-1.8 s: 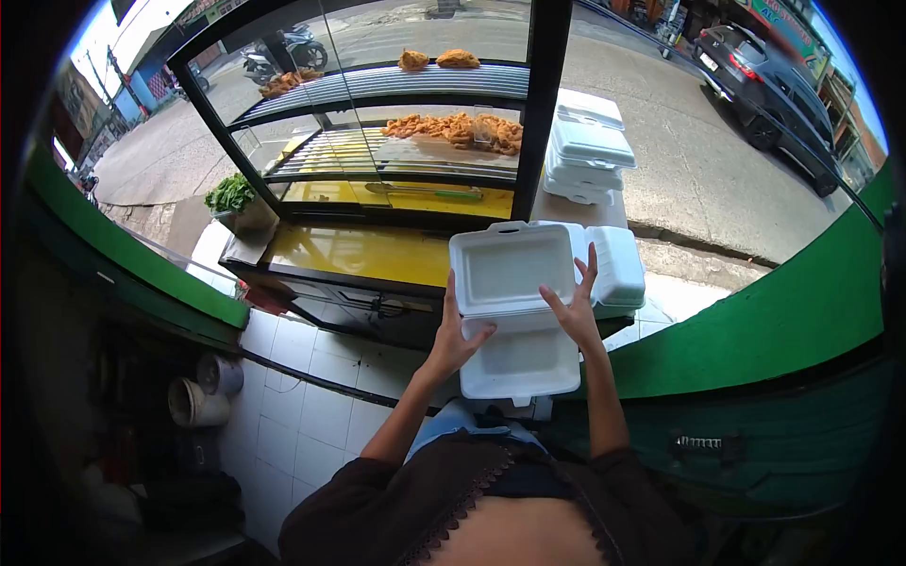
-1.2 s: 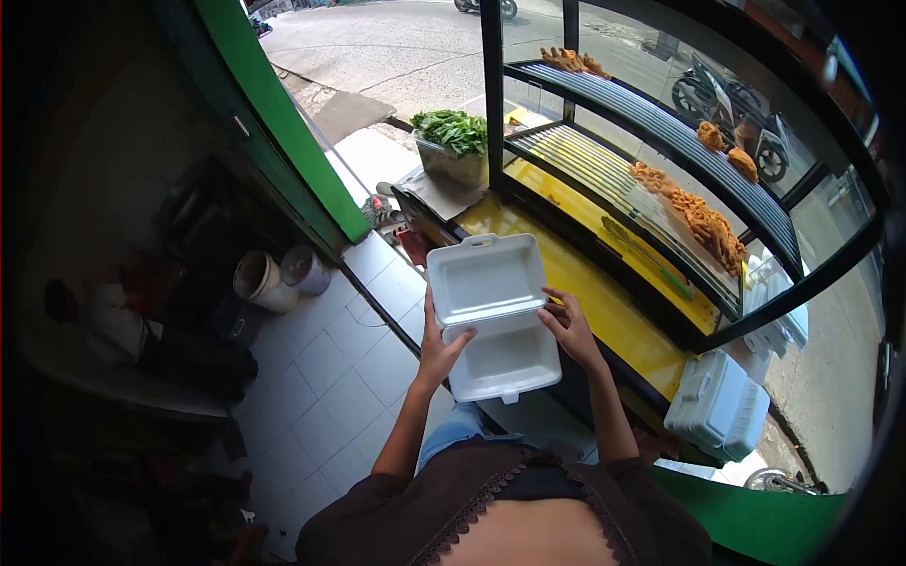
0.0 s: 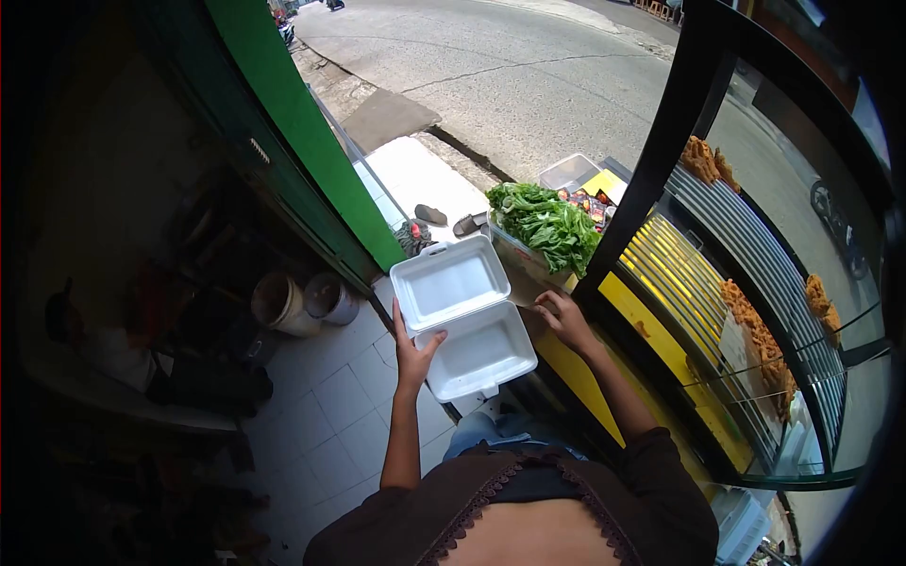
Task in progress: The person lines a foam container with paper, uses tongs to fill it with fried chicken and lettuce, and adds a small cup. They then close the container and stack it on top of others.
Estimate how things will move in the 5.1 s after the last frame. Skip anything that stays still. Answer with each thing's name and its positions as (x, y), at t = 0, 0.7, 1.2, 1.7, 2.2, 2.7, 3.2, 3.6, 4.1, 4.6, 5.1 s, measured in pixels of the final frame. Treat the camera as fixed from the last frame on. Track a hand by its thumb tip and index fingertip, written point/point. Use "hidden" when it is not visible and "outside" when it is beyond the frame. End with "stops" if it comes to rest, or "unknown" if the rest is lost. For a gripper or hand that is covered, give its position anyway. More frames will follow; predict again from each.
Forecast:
white foam clamshell container: (463, 317) (448, 314) (546, 365) (619, 406) (633, 408) (638, 420) (643, 418) (650, 423) (647, 420) stops
brown paper sheet: (524, 287) (517, 297) (554, 396) (633, 471) (629, 462) (618, 468) (627, 461) (642, 464) (640, 458) (635, 450) (628, 447)
left hand: (445, 333)/(395, 295) (429, 327)/(385, 283) (508, 365)/(501, 318) (602, 381)/(603, 358) (615, 378)/(618, 366) (622, 386)/(628, 374) (627, 386)/(630, 373) (619, 473)/(640, 454) (615, 461)/(634, 440) (607, 457)/(625, 434) (618, 424)/(638, 384)
right hand: (538, 309)/(539, 303) (552, 294)/(554, 290) (587, 431)/(588, 428) (649, 483)/(662, 473) (649, 463)/(646, 465) (638, 465)/(646, 469) (650, 465)/(648, 466) (653, 462)/(648, 464) (646, 464)/(663, 459) (615, 446)/(637, 426) (595, 439)/(631, 421)

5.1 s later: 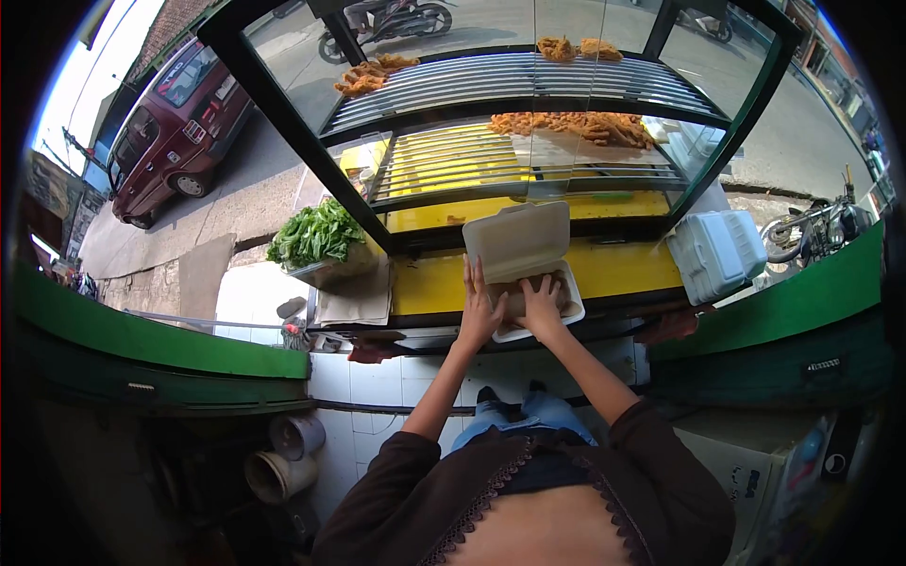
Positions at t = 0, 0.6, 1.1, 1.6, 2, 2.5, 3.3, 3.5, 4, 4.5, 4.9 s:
white foam clamshell container: (522, 272) (545, 277) (598, 266) (567, 260) (534, 272) (521, 285) (557, 269) (572, 263) (572, 264) (567, 273) (562, 289)
brown paper sheet: (527, 300) (550, 315) (599, 302) (574, 297) (546, 310) (533, 324) (574, 309) (591, 302) (594, 301) (587, 313) (580, 331)
metal tongs with green handle: hidden hidden hidden hidden hidden hidden (624, 194) (615, 196) (636, 217) (652, 267) (642, 254)
sliding glass pane: (634, 110) (634, 110) (640, 95) (618, 89) (541, 88) (483, 84) (440, 99) stops
left hand: (504, 295)/(476, 256) (510, 281)/(493, 249) (562, 268)/(543, 237) (531, 269)/(508, 241) (497, 283)/(470, 256) (485, 296)/(457, 268) (522, 282)/(495, 256) (541, 279)/(512, 254) (544, 281)/(513, 261) (535, 287)/(506, 264) (531, 305)/(501, 279)
right hand: (514, 321)/(522, 281) (678, 196)/(687, 180) (700, 166)/(702, 149) (647, 155)/(665, 139) (614, 150)/(620, 141) (575, 149)/(581, 148) (635, 217)/(638, 214) (616, 203)/(626, 192) (630, 230)/(638, 223) (647, 293)/(658, 284) (624, 271)/(665, 230)

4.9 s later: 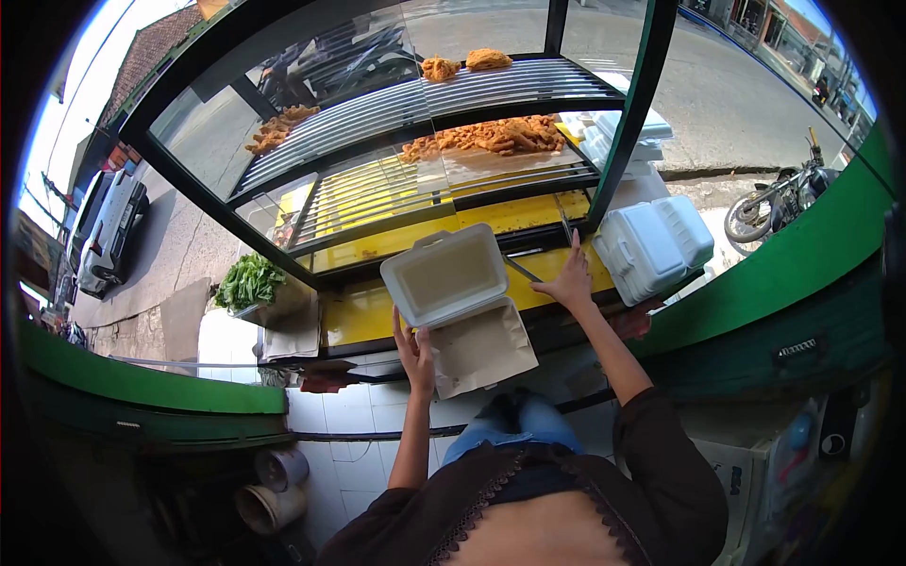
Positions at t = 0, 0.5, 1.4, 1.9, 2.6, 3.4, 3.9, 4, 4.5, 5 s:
white foam clamshell container: (457, 310) (463, 304) (479, 309) (478, 303) (485, 296) (517, 266) stops
brown paper sheet: (481, 350) (489, 342) (499, 348) (500, 344) (500, 337) (532, 307) (534, 299) stops
metal tongs with green handle: (552, 262) (569, 223) (556, 155) (568, 182) (573, 263) (574, 266) (604, 252) (604, 254) (602, 274) (604, 279)
fried chicken piece: hidden hidden (505, 145) (500, 149) (487, 301) (506, 312) stops
left hand: (425, 329)/(394, 307) (429, 324)/(397, 301) (443, 327)/(411, 305) (443, 321)/(412, 298) (449, 305)/(423, 280) (480, 270)/(463, 248) (472, 275)/(458, 260) (490, 291)/(490, 275) (493, 299)/(494, 288) (509, 282)/(507, 278)
right hand: (537, 282)/(577, 232) (584, 257)/(592, 231) (554, 162)/(554, 151) (569, 191)/(563, 165) (593, 267)/(574, 252) (587, 270)/(562, 260) (612, 265)/(592, 244) (611, 268)/(592, 248) (604, 286)/(586, 273) (608, 287)/(589, 277)

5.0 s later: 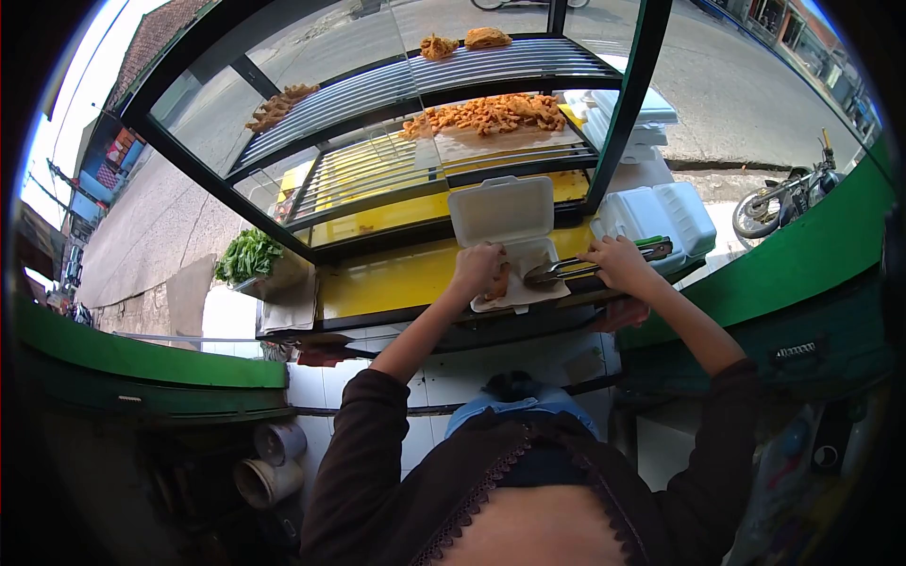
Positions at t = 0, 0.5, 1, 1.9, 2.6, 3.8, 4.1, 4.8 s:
metal tongs with green handle: (597, 262) (593, 264) (584, 267) (555, 254) (558, 255) (467, 130) (443, 136) (470, 132)
left hand: (502, 260)/(501, 256) (514, 264)/(515, 259) (519, 249)/(513, 246) (470, 261)/(466, 252) (475, 251)/(473, 246) (463, 253)/(464, 247) stops
right hand: (601, 270)/(582, 259) (598, 276)/(578, 259) (589, 285)/(575, 263) (565, 257)/(540, 253) (574, 260)/(545, 243) (450, 130)/(462, 109) (416, 144)/(422, 122) (441, 130)/(443, 105)

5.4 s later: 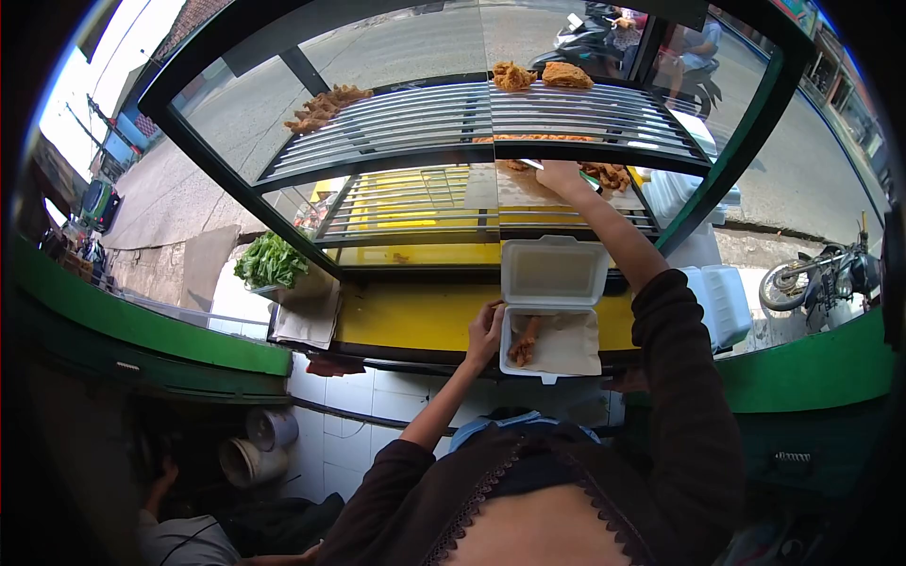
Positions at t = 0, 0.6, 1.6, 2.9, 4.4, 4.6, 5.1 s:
metal tongs with green handle: (558, 173) (544, 169) (568, 173) (610, 338) (591, 191) (558, 176) (575, 173)
fried chicken piece: hidden hidden (541, 173) (528, 333) (523, 328) stops
right hand: (539, 171)/(532, 151) (547, 173)/(545, 143) (545, 176)/(542, 149) (623, 351)/(613, 327) (577, 207)/(597, 176) (551, 185)/(561, 157) (543, 164)/(542, 136)

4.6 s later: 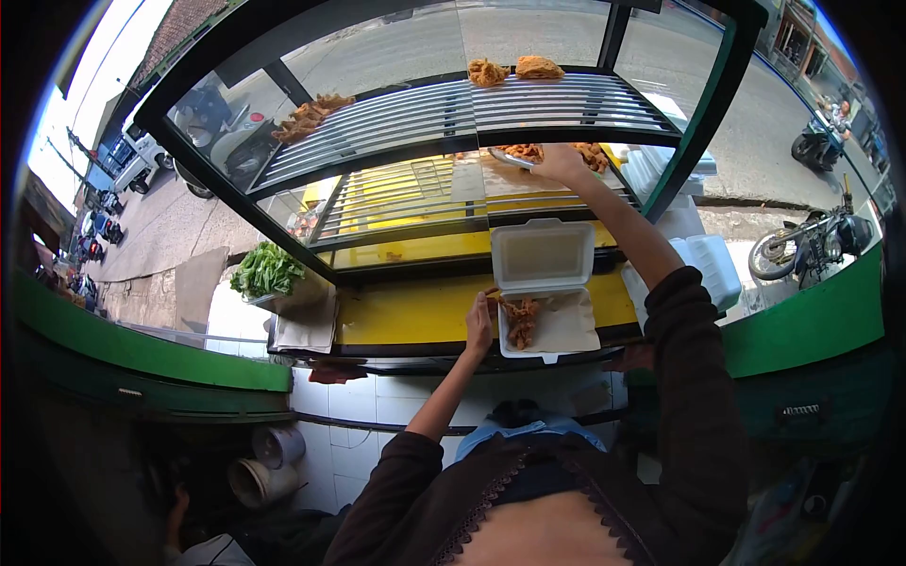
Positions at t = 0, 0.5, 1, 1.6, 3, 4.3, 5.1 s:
metal tongs with green handle: (538, 163) (554, 159) (544, 160) (558, 161) (604, 308) (618, 323) (618, 309)
fried chicken piece: hidden hidden hidden (520, 161) (519, 306) (540, 338) (537, 336)
right hand: (532, 172)/(540, 145) (523, 154)/(520, 127) (525, 160)/(524, 137) (524, 154)/(520, 134) (616, 322)/(603, 297) (626, 339)/(616, 318) (618, 325)/(605, 299)

